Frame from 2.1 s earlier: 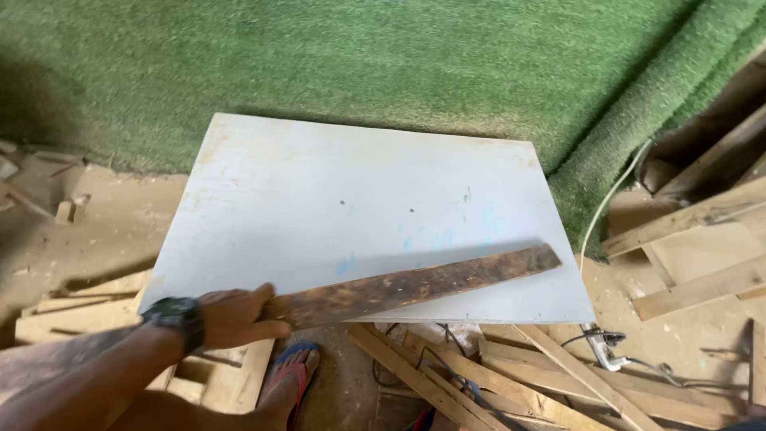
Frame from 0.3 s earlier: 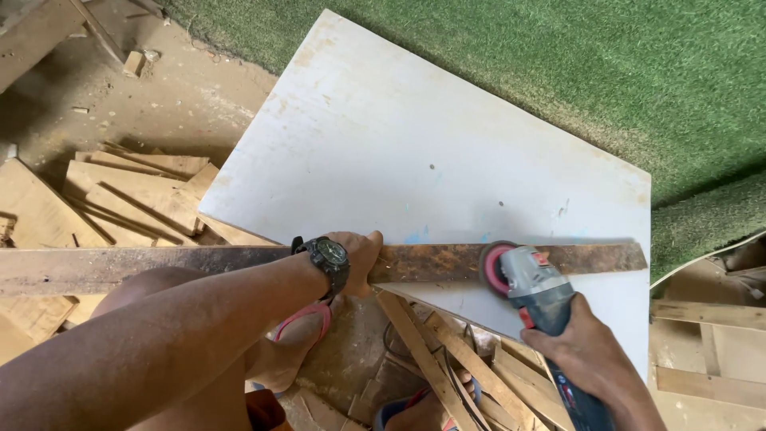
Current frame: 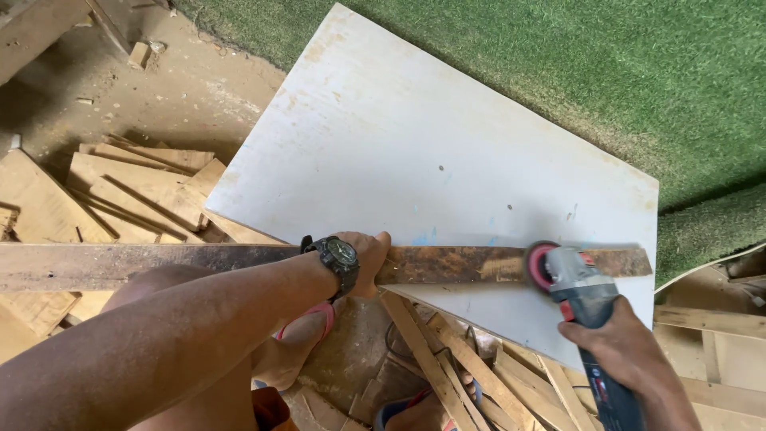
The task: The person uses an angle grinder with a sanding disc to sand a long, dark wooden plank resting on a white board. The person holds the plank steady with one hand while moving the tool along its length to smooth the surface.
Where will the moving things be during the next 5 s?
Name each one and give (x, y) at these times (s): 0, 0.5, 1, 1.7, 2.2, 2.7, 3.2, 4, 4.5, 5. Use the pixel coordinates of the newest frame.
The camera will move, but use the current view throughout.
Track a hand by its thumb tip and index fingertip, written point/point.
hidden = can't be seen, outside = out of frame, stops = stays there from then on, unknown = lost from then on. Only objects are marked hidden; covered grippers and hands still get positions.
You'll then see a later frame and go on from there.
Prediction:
angle grinder with sanding disc: (589, 309) (554, 305) (591, 292) (599, 295) (557, 307) (553, 311) (600, 312) (607, 313) (540, 300) (620, 302)
right hand: (559, 328)/(590, 311) (530, 327)/(560, 302) (560, 308)/(592, 294) (564, 314)/(600, 301) (533, 332)/(565, 302) (526, 336)/(561, 307) (569, 333)/(610, 317) (574, 333)/(611, 317) (515, 324)/(547, 293) (587, 311)/(611, 302)

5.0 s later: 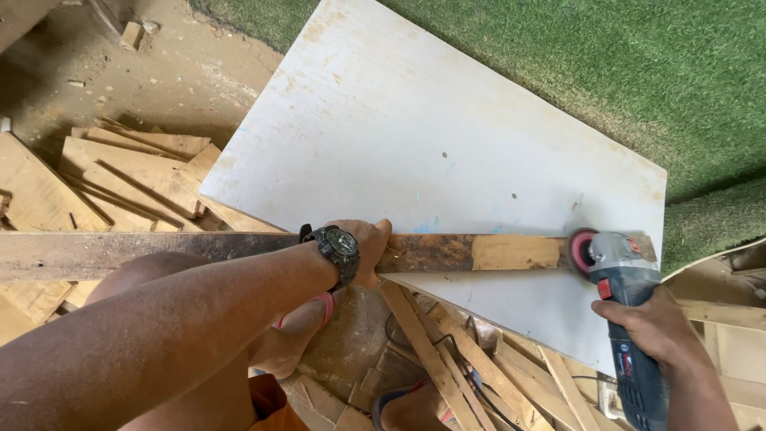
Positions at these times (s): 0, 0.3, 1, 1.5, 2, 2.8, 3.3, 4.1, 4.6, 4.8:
long dark wooden plank: (406, 253) (405, 253) (404, 253) (402, 253) (401, 252) (400, 253) (402, 251) (366, 255) stops
angle grinder with sanding disc: (627, 295) (596, 296) (622, 293) (624, 310) (600, 318) (601, 321) (629, 318) (618, 309) (631, 291) (632, 284)
left hand: (375, 282)/(378, 242) (375, 284)/(379, 243) (376, 287)/(378, 241) (373, 279)/(376, 244) (371, 281)/(376, 241) (370, 281)/(373, 243) (371, 281)/(374, 243) (335, 290)/(335, 246) (331, 291)/(330, 245) (337, 286)/(329, 248)
right hand: (593, 304)/(618, 295) (567, 317)/(592, 291) (587, 310)/(609, 296) (590, 329)/(616, 308) (572, 336)/(606, 315) (573, 340)/(606, 316) (597, 334)/(625, 315) (586, 328)/(619, 308) (600, 308)/(632, 291) (598, 302)/(633, 290)

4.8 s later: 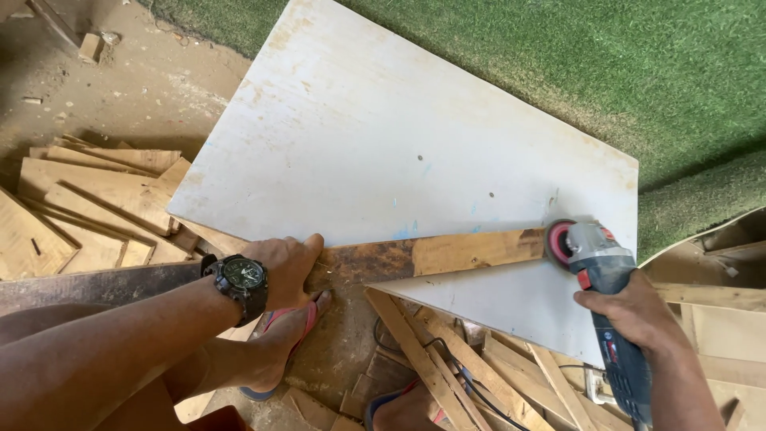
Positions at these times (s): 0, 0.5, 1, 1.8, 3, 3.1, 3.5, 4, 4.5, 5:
angle grinder with sanding disc: (606, 277) (589, 270) (580, 270) (633, 267) (646, 273) (643, 277) (605, 286) (620, 292) (616, 296) (582, 295)
left hand: (318, 297)/(307, 258) (313, 298)/(307, 259) (312, 302)/(306, 261) (310, 304)/(305, 261) (308, 306)/(305, 259) (305, 306)/(303, 260) (307, 305)/(305, 263) (304, 304)/(303, 260) stops
right hand: (575, 297)/(608, 283) (561, 290)/(587, 271) (551, 292)/(575, 267) (601, 281)/(619, 279) (613, 284)/(625, 282) (612, 288)/(627, 281) (578, 305)/(604, 288) (589, 309)/(617, 286) (584, 316)/(611, 287) (557, 315)/(585, 288)

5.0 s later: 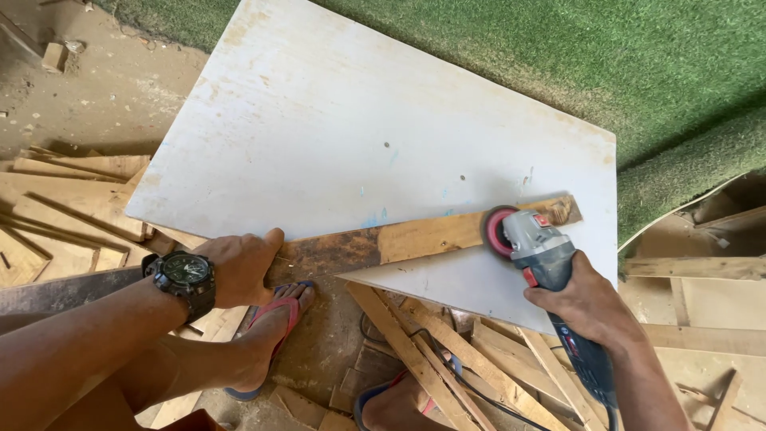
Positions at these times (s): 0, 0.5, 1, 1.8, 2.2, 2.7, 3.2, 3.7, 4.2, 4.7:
angle grinder with sanding disc: (551, 269) (576, 253) (575, 246) (609, 257) (592, 259) (620, 257) (624, 255) (625, 252) (624, 246) (616, 237)
right hand: (525, 292)/(556, 263) (545, 272)/(575, 252) (545, 267)/(570, 244) (576, 272)/(600, 257) (564, 277)/(592, 260) (587, 271)/(615, 257) (592, 269)/(614, 261) (592, 266)/(611, 256) (592, 259)/(610, 259) (582, 249)/(604, 247)

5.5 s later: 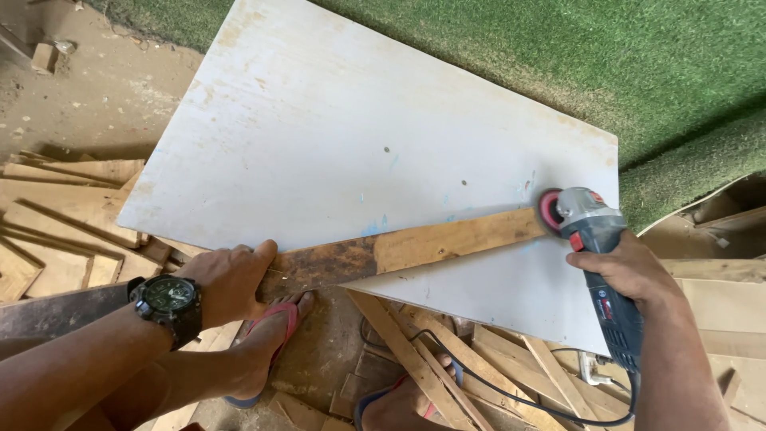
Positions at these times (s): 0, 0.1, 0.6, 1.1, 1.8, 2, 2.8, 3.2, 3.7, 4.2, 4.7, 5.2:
angle grinder with sanding disc: (597, 241) (606, 240) (568, 267) (569, 272) (575, 273) (589, 267) (627, 261) (607, 250) (601, 238) (612, 236) (628, 246) (640, 271)
left hand: (280, 310)/(265, 266) (278, 305)/(267, 267) (278, 309)/(270, 265) (274, 310)/(264, 267) (269, 308)/(262, 267) (268, 306)/(262, 266) (271, 306)/(262, 268) (264, 306)/(260, 269) (266, 315)/(261, 267) stops
right hand: (569, 257)/(600, 242) (576, 258)/(602, 250) (544, 289)/(575, 261) (543, 294)/(575, 267) (550, 296)/(580, 269) (560, 289)/(591, 262) (597, 276)/(616, 262) (577, 268)/(606, 254) (575, 255)/(606, 239) (583, 254)/(608, 247) (597, 263)/(620, 257) (608, 283)/(632, 270)

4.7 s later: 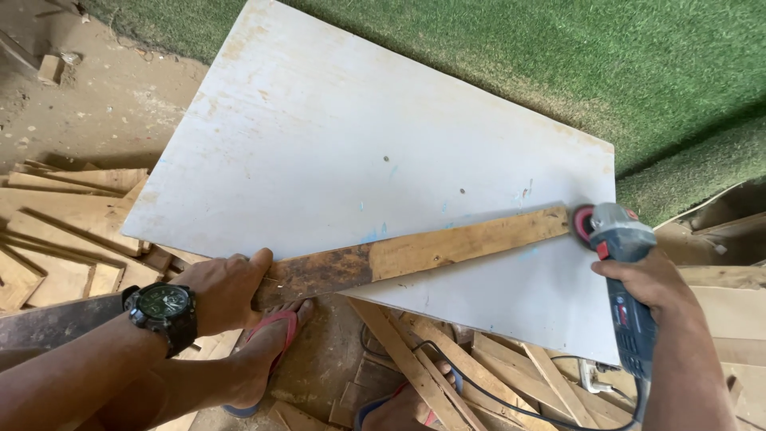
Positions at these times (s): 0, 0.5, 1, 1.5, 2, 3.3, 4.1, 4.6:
angle grinder with sanding disc: (624, 251) (636, 276) (623, 257) (629, 268) (615, 252) (594, 251) (422, 279) (499, 285)
right hand: (593, 269)/(616, 263) (604, 289)/(628, 276) (592, 268)/(606, 260) (598, 281)/(608, 276) (583, 266)/(600, 263) (566, 269)/(599, 255) (403, 314)/(438, 275) (472, 314)/(514, 285)

